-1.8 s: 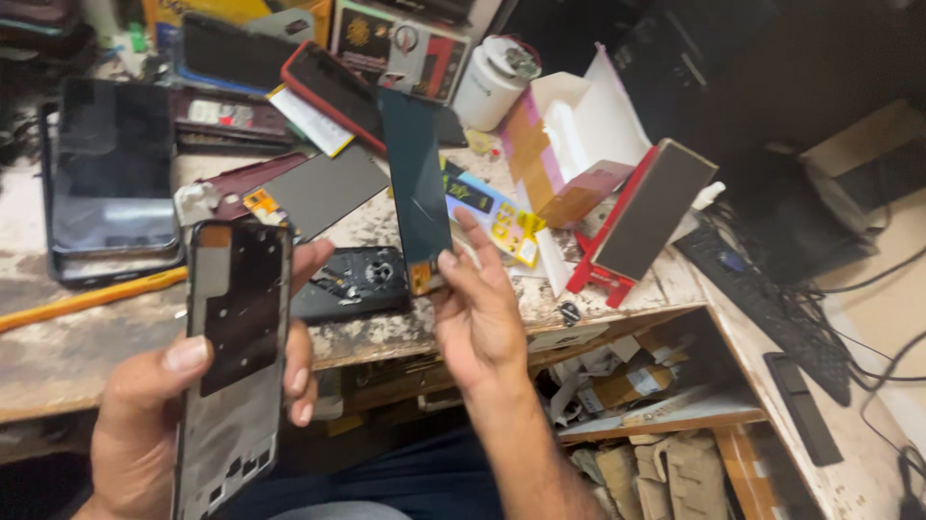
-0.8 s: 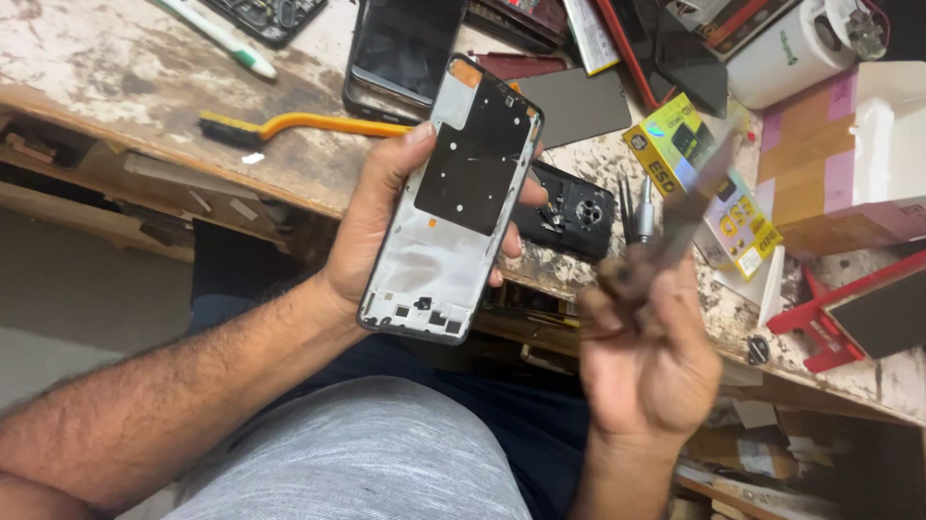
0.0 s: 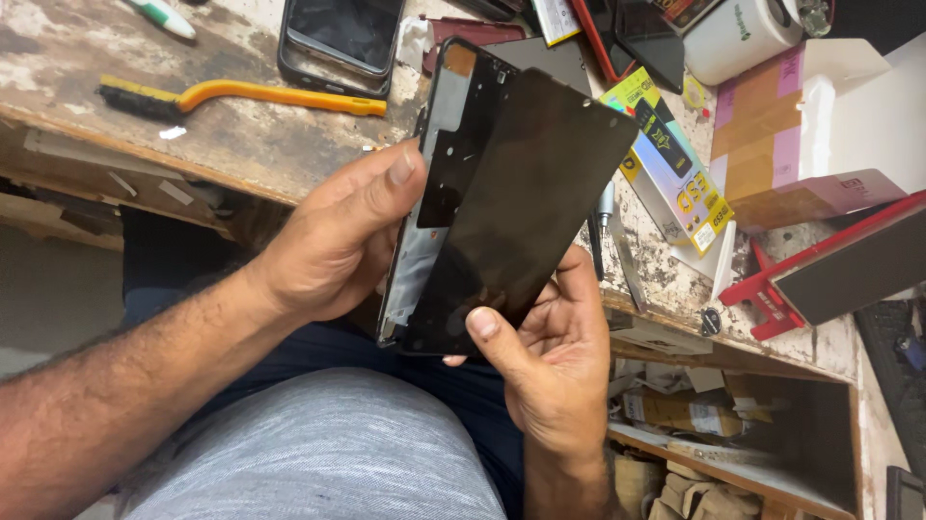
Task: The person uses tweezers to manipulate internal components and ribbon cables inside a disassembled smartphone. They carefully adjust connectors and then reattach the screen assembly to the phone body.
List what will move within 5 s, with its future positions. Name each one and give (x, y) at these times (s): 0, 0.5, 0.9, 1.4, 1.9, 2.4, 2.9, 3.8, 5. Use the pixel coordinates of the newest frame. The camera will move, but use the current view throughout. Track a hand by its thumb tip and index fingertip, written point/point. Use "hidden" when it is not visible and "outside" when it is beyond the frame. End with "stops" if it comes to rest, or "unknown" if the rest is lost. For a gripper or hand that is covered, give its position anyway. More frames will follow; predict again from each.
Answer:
disassembled Vivo phone body: (441, 195) (460, 161) (446, 205) (453, 213) (460, 213) hidden hidden hidden hidden
black phone screen panel with ribbon cable: (514, 217) (512, 180) (459, 224) (463, 224) (459, 222) (444, 232) (437, 229) (404, 174) (403, 172)
left hand: (406, 158)/(488, 159) (438, 136)/(507, 115) (391, 181)/(454, 164) (408, 211)/(464, 162) (417, 219)/(487, 156) (393, 208)/(490, 175) (394, 176)/(496, 156) (433, 168)/(453, 126) (424, 169)/(437, 120)
right hand: (479, 310)/(516, 242) (474, 290)/(527, 213) (451, 295)/(536, 185) (448, 291)/(535, 198) (427, 296)/(482, 206) (491, 268)/(525, 234) (483, 284)/(479, 284) (465, 305)/(451, 310) (486, 273)/(468, 270)

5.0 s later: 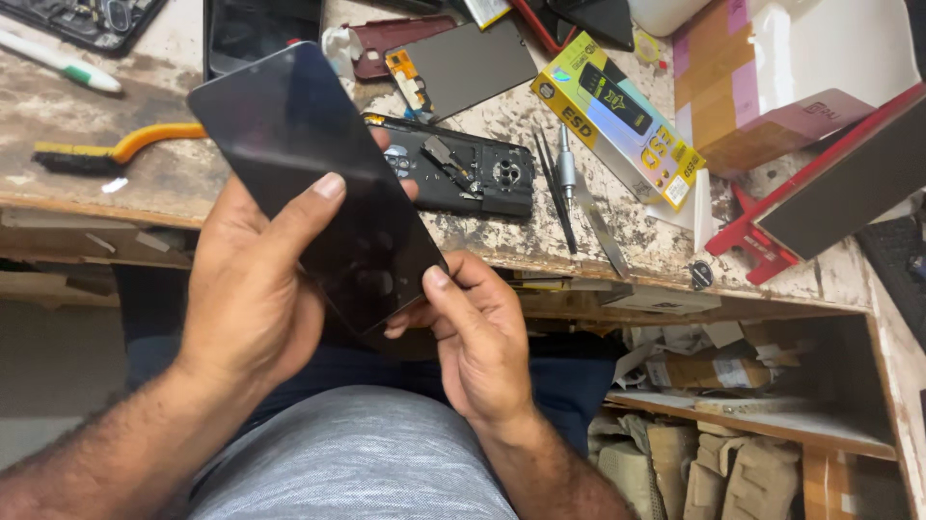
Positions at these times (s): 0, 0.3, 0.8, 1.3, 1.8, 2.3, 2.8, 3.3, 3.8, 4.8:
black phone screen panel with ribbon cable: (318, 188) (312, 171) (305, 168) (289, 179) (281, 179) (258, 172) (249, 165) (248, 170) (268, 168) hidden
left hand: (329, 182)/(340, 132) (333, 195)/(305, 110) (326, 198)/(301, 124) (327, 210)/(285, 134) (314, 211)/(280, 132) (290, 199)/(248, 125) (279, 193)/(241, 119) (276, 198)/(237, 119) (281, 188)/(242, 103) (319, 205)/(309, 103)
right hand: (429, 271)/(412, 272) (379, 280)/(398, 229) (429, 249)/(407, 234) (391, 263)/(390, 231) (448, 242)/(403, 238) (401, 253)/(380, 230) (392, 263)/(375, 234) (427, 240)/(424, 238) (459, 234)/(432, 228) (353, 300)/(350, 279)

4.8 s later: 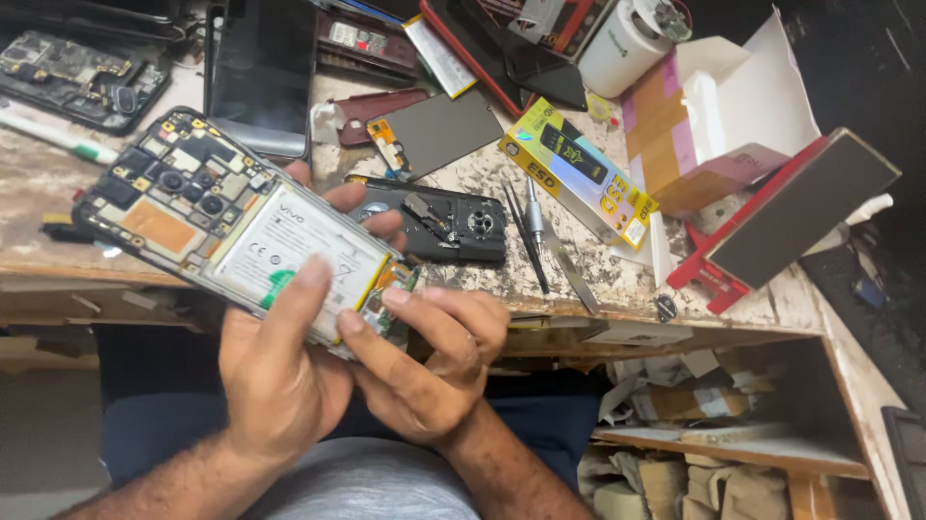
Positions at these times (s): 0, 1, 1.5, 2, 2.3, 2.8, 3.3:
disassembled Vivo phone body: (246, 231) (187, 256) (193, 257) (190, 257) (192, 265) (177, 275) (112, 270)
left hand: (310, 260)/(297, 169) (302, 307)/(287, 197) (309, 305)/(290, 198) (311, 305)/(280, 198) (313, 305)/(282, 213) (282, 286)/(250, 186) (203, 300)/(200, 201)
right hand: (340, 345)/(339, 324) (387, 310)/(392, 303) (391, 303)/(392, 297) (391, 296)/(391, 290) (386, 293)/(385, 281) (352, 277)/(358, 273) (304, 306)/(312, 294)

